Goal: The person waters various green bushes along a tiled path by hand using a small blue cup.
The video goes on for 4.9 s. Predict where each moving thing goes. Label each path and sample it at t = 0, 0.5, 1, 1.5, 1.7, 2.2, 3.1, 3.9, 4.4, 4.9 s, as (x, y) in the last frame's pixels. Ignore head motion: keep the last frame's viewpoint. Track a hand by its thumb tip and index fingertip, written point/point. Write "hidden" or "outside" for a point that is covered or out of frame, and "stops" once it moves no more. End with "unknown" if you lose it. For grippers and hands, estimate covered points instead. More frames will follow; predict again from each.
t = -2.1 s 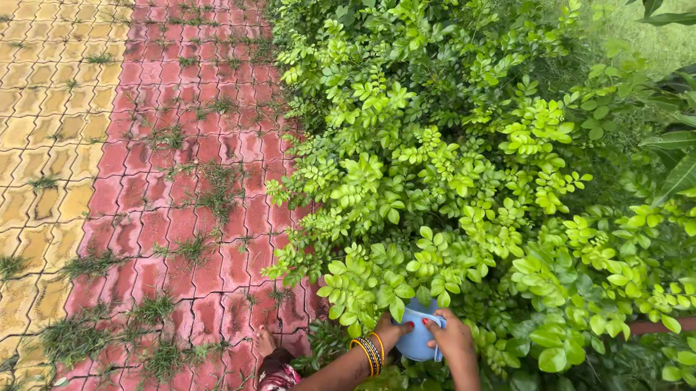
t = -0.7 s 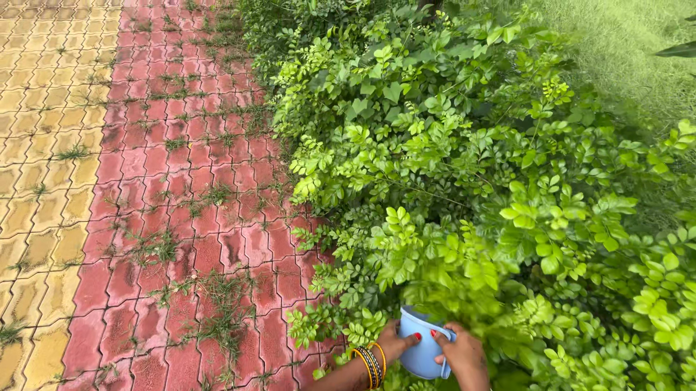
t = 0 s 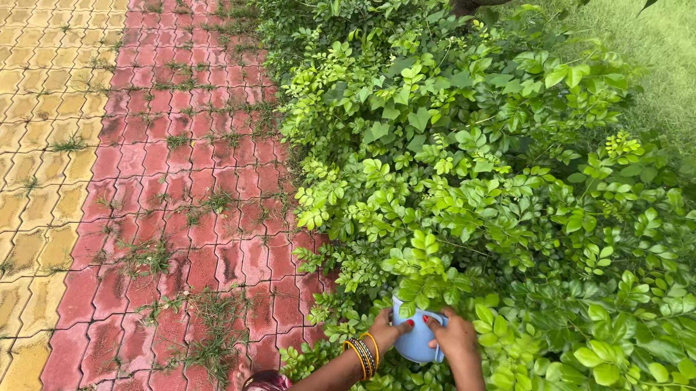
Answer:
small blue plastic cup: (419, 331) (420, 333) (421, 345) (412, 364) (400, 359) (392, 343) (413, 365) (405, 349) (395, 346) (391, 342)
left hand: (411, 324)/(398, 309) (413, 330)/(401, 314) (415, 340)/(403, 322) (406, 367)/(397, 345) (395, 364)/(380, 344) (386, 348)/(371, 328) (409, 358)/(400, 340) (398, 349)/(396, 334) (389, 347)/(381, 329) (385, 336)/(377, 322)
right hand: (429, 322)/(441, 312) (430, 330)/(439, 324) (430, 342)/(442, 338) (416, 367)/(431, 358) (402, 362)/(412, 356) (391, 344)/(406, 333) (423, 361)/(434, 357) (412, 348)/(423, 343) (400, 344)/(414, 337) (401, 339)/(410, 333)

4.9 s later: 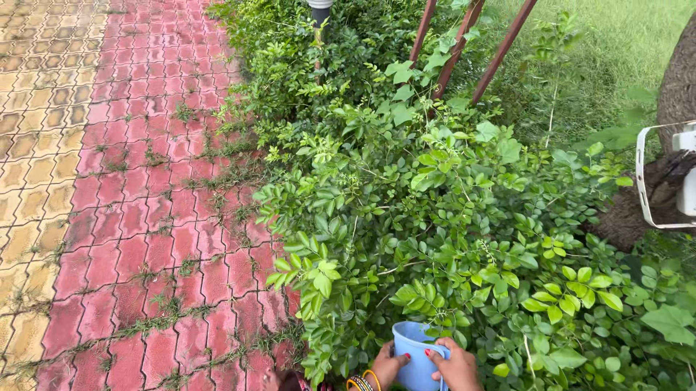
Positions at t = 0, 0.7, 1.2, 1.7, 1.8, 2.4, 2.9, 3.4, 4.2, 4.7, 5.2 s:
small blue plastic cup: (419, 356) (420, 346) (424, 349) (420, 357) (418, 357) (419, 348) (418, 344) (418, 339) (413, 329) stops
left hand: (412, 351)/(400, 335) (412, 351)/(397, 331) (413, 349)/(400, 332) (414, 351)/(406, 334) (413, 353)/(405, 334) (413, 349)/(400, 329) (410, 348)/(400, 334) (411, 336)/(410, 323) (404, 332)/(404, 317) (400, 320)/(394, 308) (402, 317)/(397, 306)
right hand: (429, 352)/(436, 345) (426, 351)/(435, 343) (432, 347)/(442, 339) (434, 352)/(443, 342) (435, 353)/(440, 342) (428, 350)/(438, 342) (420, 346)/(428, 341) (423, 342)/(435, 331) (417, 331)/(429, 323) (415, 324)/(426, 317) (419, 323)/(430, 318)

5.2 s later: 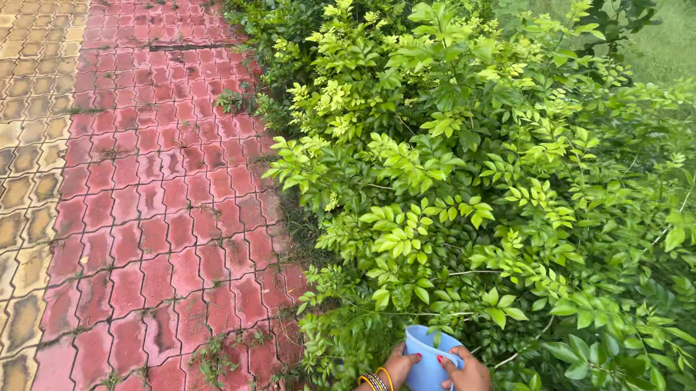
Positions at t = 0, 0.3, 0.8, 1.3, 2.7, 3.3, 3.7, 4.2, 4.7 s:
small blue plastic cup: (431, 358) (431, 359) (429, 362) (412, 365) (409, 340) (396, 330) (387, 323) (384, 310) (380, 300)
left hand: (423, 352)/(414, 337) (421, 349)/(417, 336) (417, 350)/(420, 340) (407, 357)/(413, 345) (399, 333)/(400, 325) (389, 330)/(388, 318) (384, 320)/(382, 306) (376, 308)/(374, 296) (371, 298)/(368, 291)
right hand: (439, 358)/(449, 351) (442, 358)/(452, 351) (440, 360)/(451, 354) (416, 364)/(431, 358) (419, 337)/(435, 318) (401, 333)/(413, 320) (391, 318)/(403, 303) (386, 306)/(397, 290) (383, 298)/(394, 289)

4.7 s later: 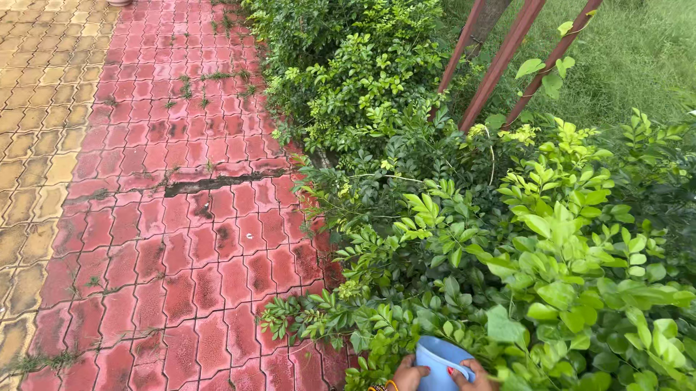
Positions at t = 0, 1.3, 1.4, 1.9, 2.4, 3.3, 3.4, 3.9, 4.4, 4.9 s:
small blue plastic cup: (443, 366) (421, 353) (419, 349) (418, 339) (426, 300) (400, 293) (395, 288) (387, 273) (387, 273) (388, 267)
left hand: (432, 364)/(426, 349) (412, 351)/(409, 339) (410, 347)/(406, 336) (410, 335)/(404, 325) (417, 297)/(410, 285) (395, 293)/(394, 286) (390, 286)/(387, 279) (379, 263)/(381, 258) (380, 263)/(375, 252) (383, 264)/(369, 250)
right hand: (447, 366)/(459, 353) (421, 357)/(432, 352) (419, 354)/(429, 349) (421, 340)/(430, 336) (432, 303)/(440, 300) (400, 295)/(411, 291) (399, 287)/(408, 284) (398, 265)/(402, 257) (393, 271)/(399, 257) (401, 256)/(405, 250)

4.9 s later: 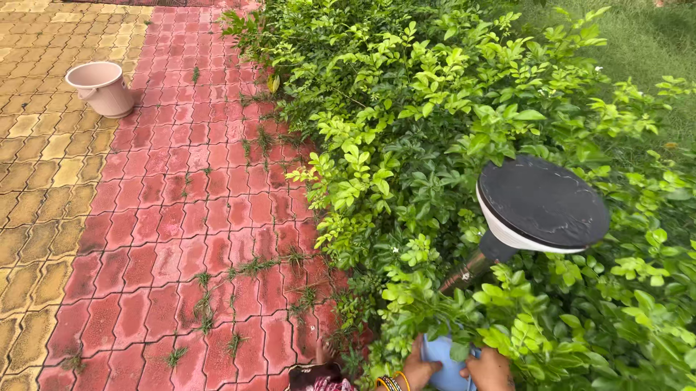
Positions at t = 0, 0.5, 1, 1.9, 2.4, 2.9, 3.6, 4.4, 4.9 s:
small blue plastic cup: (448, 363) (431, 346) (428, 343) (429, 328) (428, 327) (414, 323) (413, 313) (412, 300) (400, 301)
left hand: (442, 362)/(421, 333) (427, 351)/(410, 328) (425, 341)/(404, 317) (422, 325)/(407, 304) (421, 326)/(410, 304) (412, 324)/(401, 302) (413, 316)/(403, 297) (403, 298)/(395, 283) (396, 305)/(386, 290)
right hand: (464, 352)/(468, 340) (439, 346)/(449, 336) (439, 336)/(448, 329) (439, 317)/(447, 311) (437, 320)/(445, 315) (423, 316)/(434, 313) (420, 304)/(435, 290) (422, 295)/(434, 290) (407, 296)/(417, 294)

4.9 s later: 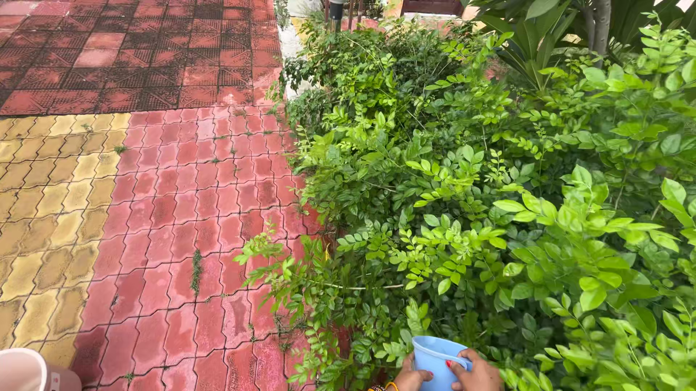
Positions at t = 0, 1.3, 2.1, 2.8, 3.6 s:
small blue plastic cup: (438, 365) (434, 347) (439, 347) (433, 338) (443, 336)
left hand: (435, 370)/(418, 347) (427, 346)/(415, 328) (435, 353)/(430, 333) (427, 334)/(426, 320) (434, 328)/(431, 318)
right hand: (448, 362)/(458, 356) (443, 342)/(452, 336) (441, 347)/(458, 336) (442, 335)/(453, 330) (452, 329)/(463, 326)

